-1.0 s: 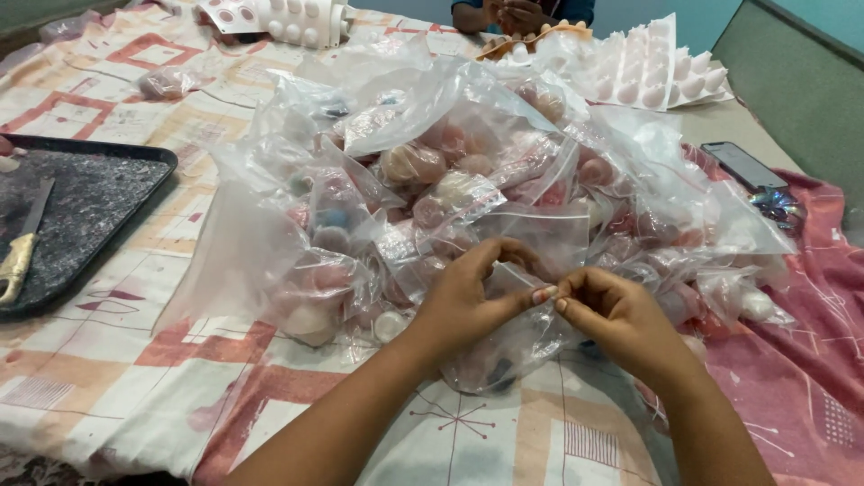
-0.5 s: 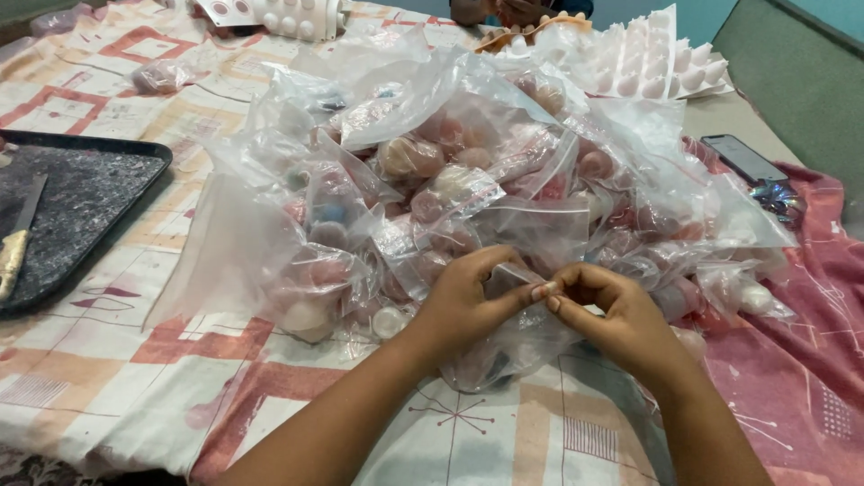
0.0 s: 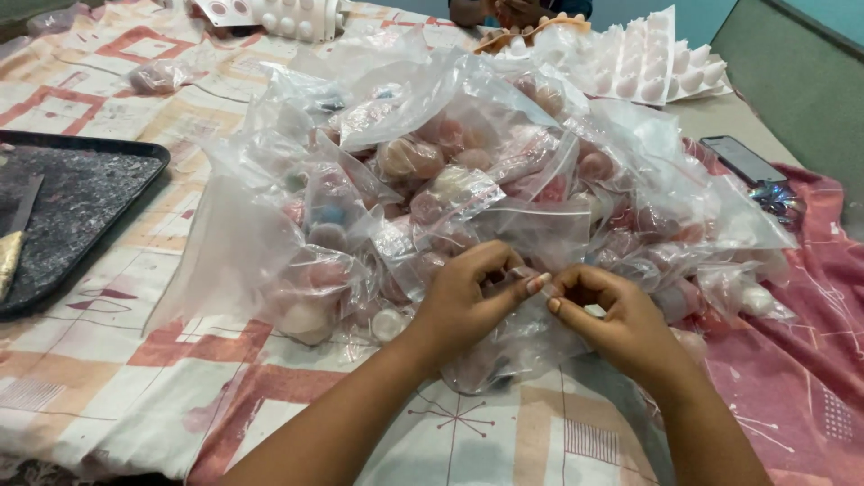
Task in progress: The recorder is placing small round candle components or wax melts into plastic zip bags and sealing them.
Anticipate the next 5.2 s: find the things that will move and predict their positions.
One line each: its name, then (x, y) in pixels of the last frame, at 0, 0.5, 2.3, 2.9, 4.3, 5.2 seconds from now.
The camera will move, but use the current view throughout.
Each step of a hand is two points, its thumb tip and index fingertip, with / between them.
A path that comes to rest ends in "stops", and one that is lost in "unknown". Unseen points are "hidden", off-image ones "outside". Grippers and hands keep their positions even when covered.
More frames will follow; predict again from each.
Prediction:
clear zip bag with dark wax pieces: (505, 337) (513, 321) outside hidden hidden hidden
small zip bag with red and pink wax pieces: (680, 300) (680, 300) (680, 300) (714, 276) (564, 285) (574, 308)
left hand: (541, 287)/(519, 283) (537, 275)/(532, 259) (540, 295)/(539, 289) (545, 302)/(546, 294) (525, 250)/(548, 276) (563, 320)/(546, 292)
right hand: (553, 307)/(549, 301) (568, 293)/(567, 288) outside (740, 292)/(753, 279) (601, 288)/(589, 289) (584, 295)/(585, 314)

